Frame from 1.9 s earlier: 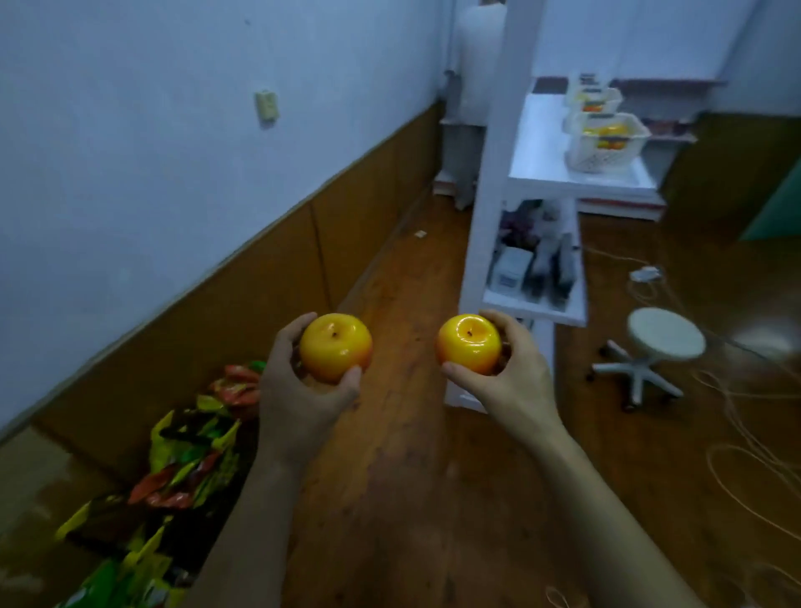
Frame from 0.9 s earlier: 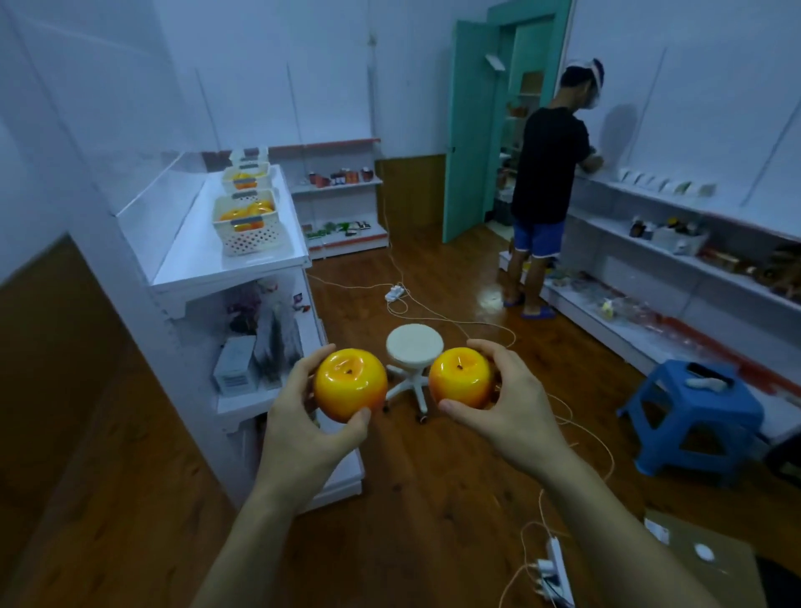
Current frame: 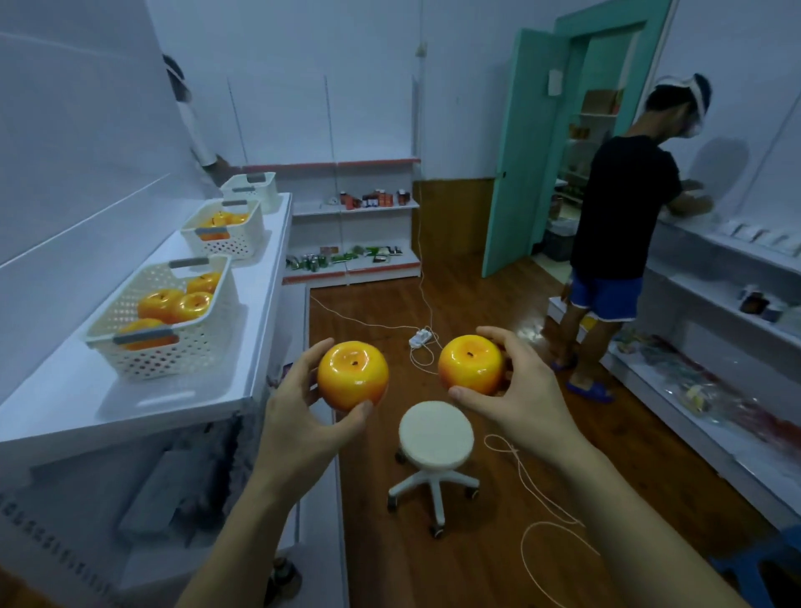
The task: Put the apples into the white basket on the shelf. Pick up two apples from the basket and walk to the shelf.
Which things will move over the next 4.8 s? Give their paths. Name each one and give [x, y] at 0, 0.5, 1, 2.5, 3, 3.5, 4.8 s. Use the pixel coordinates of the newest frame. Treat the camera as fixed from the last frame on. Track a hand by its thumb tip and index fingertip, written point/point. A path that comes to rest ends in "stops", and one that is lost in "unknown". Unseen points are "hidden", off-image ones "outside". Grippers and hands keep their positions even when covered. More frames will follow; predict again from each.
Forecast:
yellow-red apple: [353, 375] [383, 276] [345, 222] [249, 155] [250, 171] [251, 183] [263, 163]
yellow-red apple: [471, 365] [452, 264] [390, 216] [263, 154] [250, 178] [245, 190] hidden
left hand: [371, 410]/[338, 339] [405, 286]/[373, 255] [361, 232]/[329, 211] [251, 164]/[236, 152] [251, 182]/[234, 173] [247, 194]/[234, 190] [216, 177]/[173, 170]
right hand: [448, 393]/[476, 328] [443, 283]/[451, 243] [385, 232]/[385, 200] [266, 163]/[252, 145] [256, 184]/[237, 171] [253, 195]/[232, 186] [219, 179]/[190, 166]

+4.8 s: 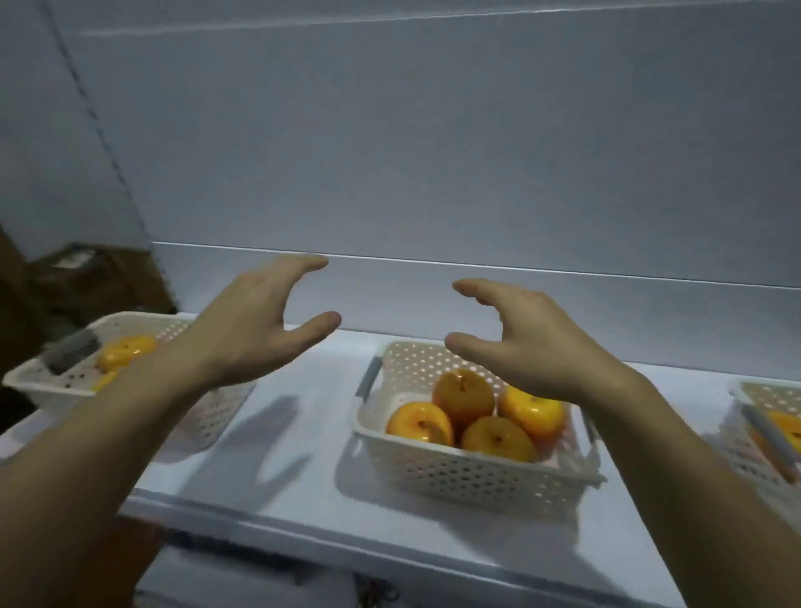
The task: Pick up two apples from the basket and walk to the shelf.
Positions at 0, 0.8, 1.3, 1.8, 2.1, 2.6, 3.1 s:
left hand: [343, 313]/[328, 256] outside outside outside outside outside outside
right hand: [446, 330]/[451, 272] outside outside outside outside outside outside

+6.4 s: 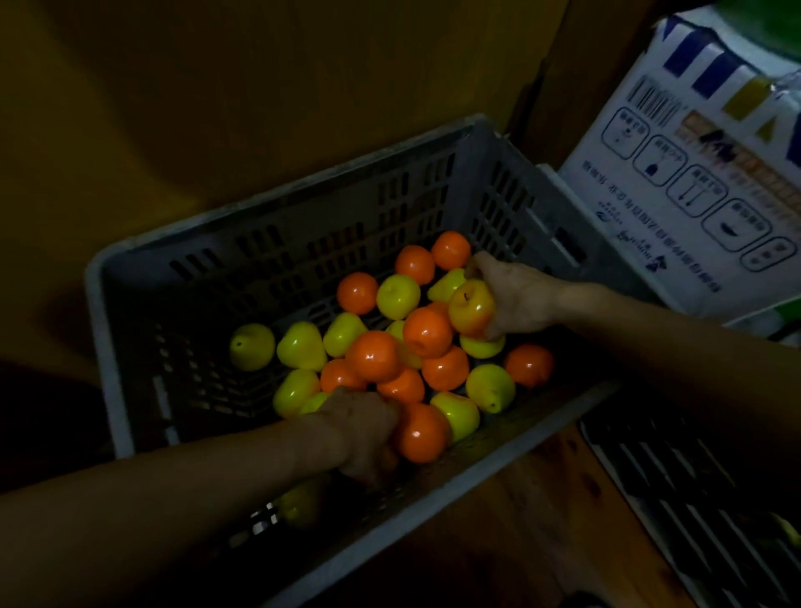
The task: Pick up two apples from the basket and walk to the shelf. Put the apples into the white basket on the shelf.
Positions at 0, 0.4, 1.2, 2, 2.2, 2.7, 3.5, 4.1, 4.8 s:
yellow-red apple: hidden [379, 367] [250, 281] hidden hidden hidden hidden hidden hidden
yellow-red apple: [472, 307] [472, 302] [435, 302] hidden hidden hidden hidden hidden hidden
right hand: [484, 343]/[470, 273] [477, 346]/[455, 270] [434, 351]/[412, 271] unknown

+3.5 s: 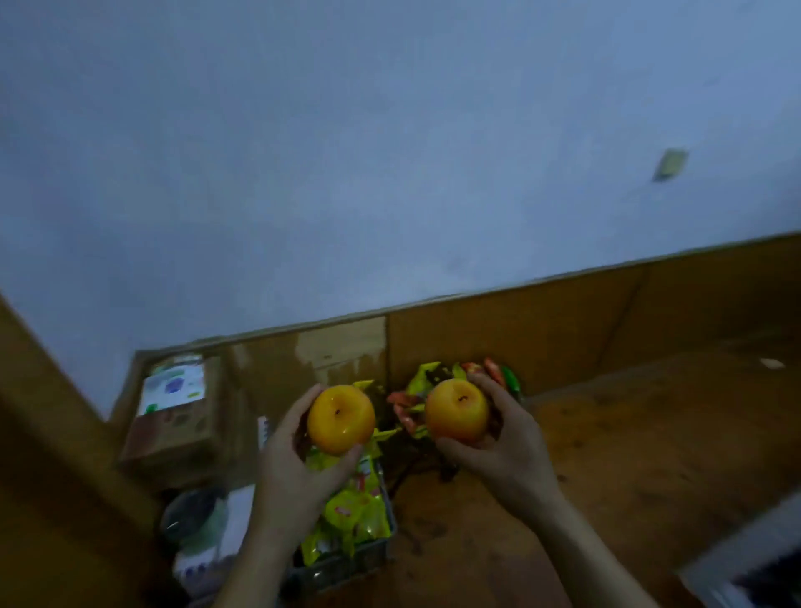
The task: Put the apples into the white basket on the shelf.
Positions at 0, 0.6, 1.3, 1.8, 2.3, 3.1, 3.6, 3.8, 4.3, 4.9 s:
yellow-red apple: [340, 419] outside hidden hidden hidden hidden hidden hidden hidden outside
yellow-red apple: [457, 411] outside hidden hidden hidden hidden hidden hidden hidden hidden
left hand: [368, 450]/[327, 386] outside unknown
right hand: [437, 444]/[464, 374] outside unknown

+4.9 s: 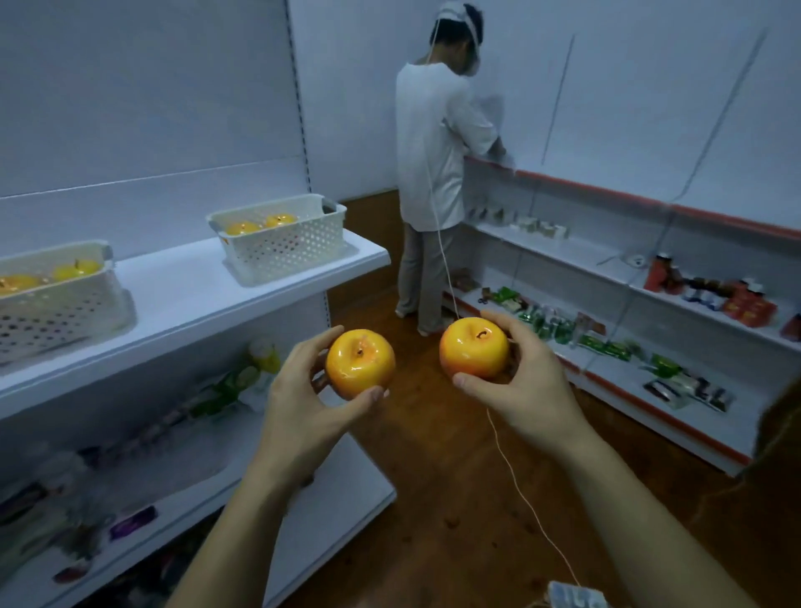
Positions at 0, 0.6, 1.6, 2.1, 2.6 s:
yellow-red apple: [360, 364] [273, 199] [281, 215] [277, 227] [279, 229]
yellow-red apple: [474, 350] [354, 192] [311, 212] [313, 221] [313, 223]
left hand: [382, 394]/[346, 327] [296, 214]/[251, 172] [279, 222]/[279, 200] [273, 237]/[287, 217] [277, 237]/[289, 219]
right hand: [454, 378]/[482, 307] [348, 211]/[351, 169] [326, 222]/[291, 206] [328, 227]/[294, 220] [327, 224]/[293, 222]

